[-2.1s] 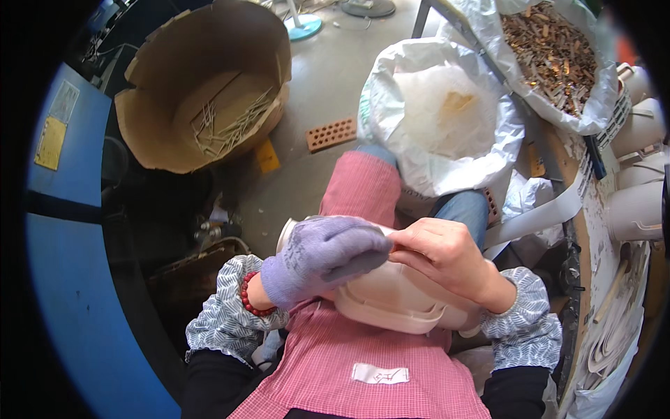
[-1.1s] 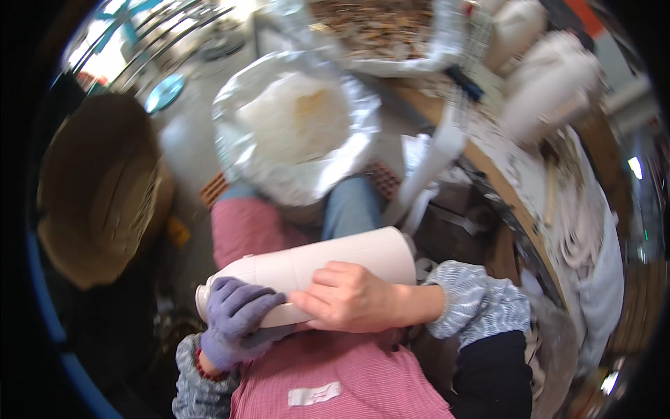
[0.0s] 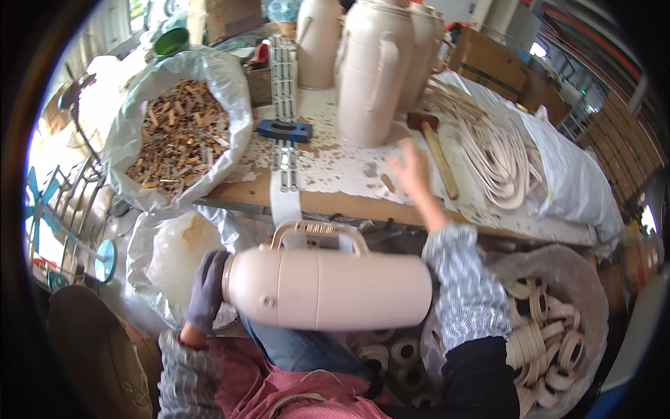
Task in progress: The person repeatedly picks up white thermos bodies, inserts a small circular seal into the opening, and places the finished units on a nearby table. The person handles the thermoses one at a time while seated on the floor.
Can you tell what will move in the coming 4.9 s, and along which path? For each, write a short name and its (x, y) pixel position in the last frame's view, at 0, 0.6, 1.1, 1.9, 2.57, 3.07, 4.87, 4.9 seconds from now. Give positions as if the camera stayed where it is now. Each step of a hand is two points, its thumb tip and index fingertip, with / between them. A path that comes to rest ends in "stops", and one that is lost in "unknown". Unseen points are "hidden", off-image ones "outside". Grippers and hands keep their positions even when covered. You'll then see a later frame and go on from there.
pale pink thermos body: (327, 289) (327, 252) (322, 243) (204, 331) (237, 316) (202, 339) (182, 367) (184, 364)
wooden-handled mallet: (434, 147) (357, 176) (416, 169) (463, 172) stops
threaded pink base ring: hidden hidden hidden (371, 366) (304, 265) (251, 299) hidden hidden
left hand: (227, 277)/(228, 256) (237, 245)/(237, 211) (231, 215)/(230, 199) (138, 338)/(139, 327) (177, 353)/(172, 345) (151, 373)/(154, 360) (86, 319)/(80, 313) (89, 321)/(83, 316)
right hand: (388, 158)/(399, 144) (374, 196)/(395, 193) (445, 192)/(455, 182) (379, 334)/(380, 337) (308, 296)/(310, 266) (260, 326)/(252, 297) (364, 332)/(368, 331) (366, 332)/(371, 331)

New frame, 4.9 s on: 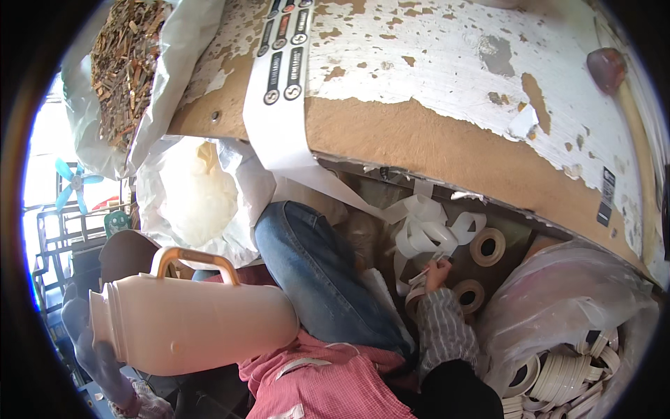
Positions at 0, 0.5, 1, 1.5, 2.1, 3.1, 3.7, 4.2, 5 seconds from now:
pale pink thermos body: (197, 325) (187, 374) (201, 401) (222, 404) (236, 400) hidden hidden hidden hidden
pale pink thermos body: hidden hidden hidden hidden hidden hidden hidden (326, 388) (184, 337)
U-shaped pink carry handle: (423, 274) (382, 294) (127, 298) (151, 314) (163, 308) hidden hidden hidden hidden
left hand: (95, 342)/(93, 332) (178, 407)/(165, 409) outside (203, 379)/(205, 361) (209, 373)/(214, 363) (201, 335)/(198, 325) (219, 328)/(216, 322) (327, 387)/(316, 383) (252, 409)/(245, 406)
right hand: (432, 257)/(438, 255) (386, 353)/(371, 332) (201, 362)/(196, 350) (218, 361)/(206, 338) (238, 350)/(233, 340) unknown

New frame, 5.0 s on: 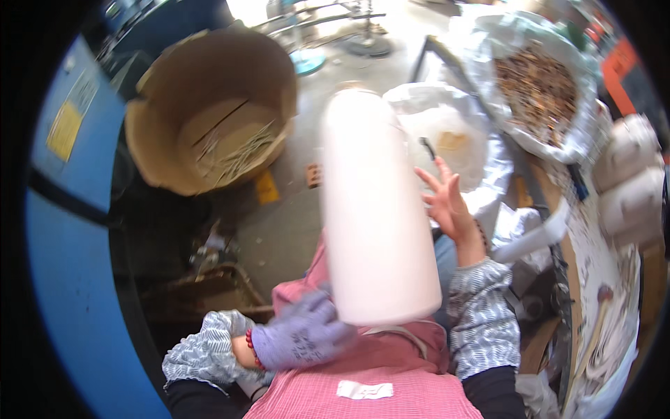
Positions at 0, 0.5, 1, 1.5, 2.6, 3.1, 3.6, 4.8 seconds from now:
pale pink thermos body: (375, 209) (415, 237) (418, 235) (422, 236) (350, 178) (228, 98) (477, 196) (460, 208)
dark logo sticker: (427, 148) (460, 203) (418, 224) (422, 219) hidden hidden hidden hidden
translucent seal ring: hidden hidden hidden hidden hidden (473, 186) (544, 237) (499, 255)
left hand: (334, 337)/(354, 330) (413, 172)/(403, 140) (411, 182)/(416, 152) (411, 220)/(422, 155) (242, 165)/(246, 142) (208, 72)/(181, 46) (478, 233)/(511, 216) (497, 267)/(536, 231)
right hand: (453, 172)/(432, 158) (466, 222)/(469, 204) (430, 219)/(434, 222) (436, 215)/(439, 217) (438, 178)/(441, 173) (470, 188)/(470, 197) (559, 242)/(543, 224) (499, 267)/(495, 263)

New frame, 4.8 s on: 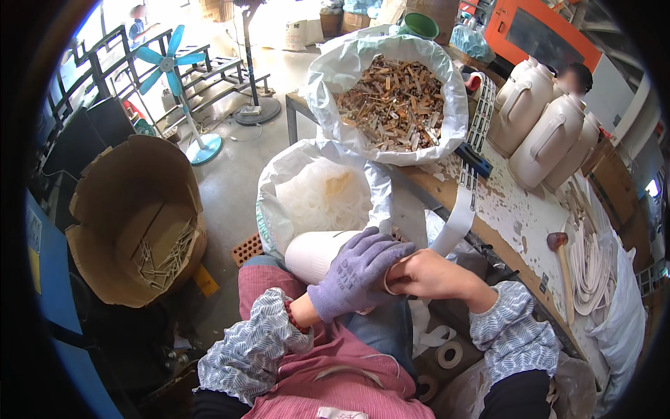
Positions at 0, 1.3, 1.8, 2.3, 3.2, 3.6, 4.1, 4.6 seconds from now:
pale pink thermos body: (327, 258) (340, 345) (336, 341) (334, 343) (347, 345) (331, 306) (317, 329) (304, 321)
small copper trim plate: hidden (322, 266) (334, 280) (329, 294) hidden hidden hidden hidden
small copper trim plate: hidden hidden hidden hidden hidden (381, 128) (317, 278) (306, 363)
left hand: (393, 290)/(409, 245) (314, 283)/(313, 264) (322, 289)/(323, 275) (316, 304)/(323, 287) (327, 301)/(322, 305) (307, 338)/(318, 315) (292, 328)/(292, 302) (289, 374)/(291, 349)
right hand: (393, 290)/(390, 287) (320, 254)/(323, 250) (346, 284)/(340, 273) (340, 298)/(333, 287) (336, 281)/(337, 269) (378, 132)/(383, 133) (327, 287)/(324, 288) (317, 367)/(312, 359)

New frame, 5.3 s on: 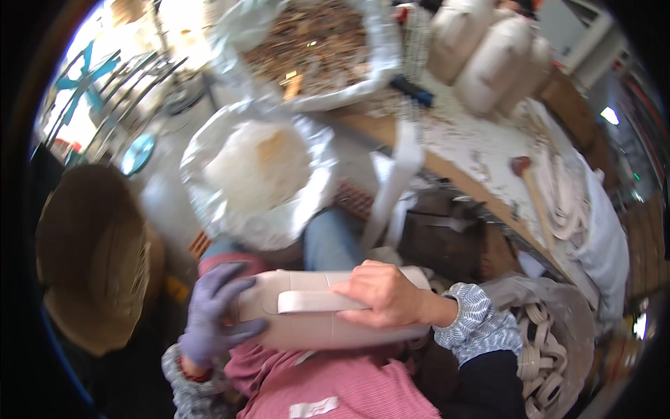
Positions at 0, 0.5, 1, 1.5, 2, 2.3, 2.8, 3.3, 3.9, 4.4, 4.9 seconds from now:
pale pink thermos body: (330, 309) (417, 266) (415, 213) (405, 206) (286, 269) (283, 280) (309, 261) (303, 260) (305, 317) (353, 318) (348, 344)
wooden-handled mallet: (534, 197) (534, 197) (504, 144) (453, 129) (475, 149) stops
threaded pink base ring: hidden hidden (434, 292) (434, 292) (434, 292) (426, 297) (474, 223) (443, 241) hidden hidden hidden
U-shaped pink carry handle: hidden hidden hidden hidden hidden hidden hidden hidden hidden (550, 184) (458, 182)
small copper trim plate: hidden hidden (431, 159) (425, 150) (286, 198) (265, 207) (287, 205) (248, 202) hidden hidden hidden
left hand: (260, 320)/(251, 281) (341, 213)/(347, 203) (347, 151)/(351, 145) (332, 165)/(348, 132) (224, 192)/(231, 192) (221, 241)/(218, 226) (226, 254)/(226, 234) (189, 268)/(195, 261) (225, 347)/(227, 316) (345, 357)/(363, 337) (359, 301)/(357, 268)
right hand: (343, 315)/(335, 289) (440, 222)/(433, 209) (487, 148)/(501, 130) (457, 130)/(474, 114) (409, 302)/(419, 298) (405, 303)/(416, 295) (438, 263)/(436, 244) (401, 275)/(407, 251) (343, 209)/(342, 199) (556, 211)/(558, 209) (439, 252)/(415, 212)

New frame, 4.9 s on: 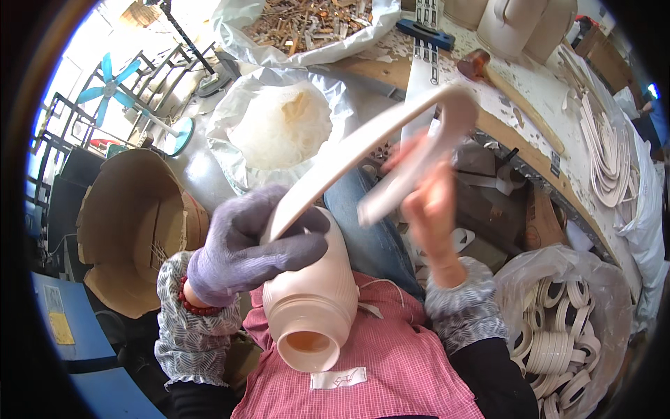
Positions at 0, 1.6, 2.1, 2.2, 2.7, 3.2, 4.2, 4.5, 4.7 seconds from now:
pale pink thermos body: (311, 293) (335, 64) (545, 21) (529, 5) (508, 1) stops
pale pink thermos body: hidden hidden hidden hidden hidden (311, 389) (262, 236) (280, 228) (275, 232)
U-shaped pink carry handle: (440, 100) (331, 281) (527, 3) outside hidden hidden hidden hidden hidden
dark logo sticker: hidden hidden hidden hidden hidden hidden hidden (279, 217) (264, 217)
left hand: (315, 242)/(318, 205) (195, 186)/(206, 173) (246, 220)/(253, 206) (242, 225)/(248, 211) (240, 361)/(239, 359) (317, 381)/(309, 377) (228, 191)/(218, 158) (253, 189)/(250, 161) (252, 194)/(249, 166)
right hand: (427, 189)/(405, 147) (415, 53)/(397, 40) (560, 42)/(580, 38) (539, 32)/(554, 19) (466, 71)/(461, 64) (409, 86)/(407, 81) (285, 202)/(284, 162) (286, 207)/(288, 203) (272, 206)/(276, 205)

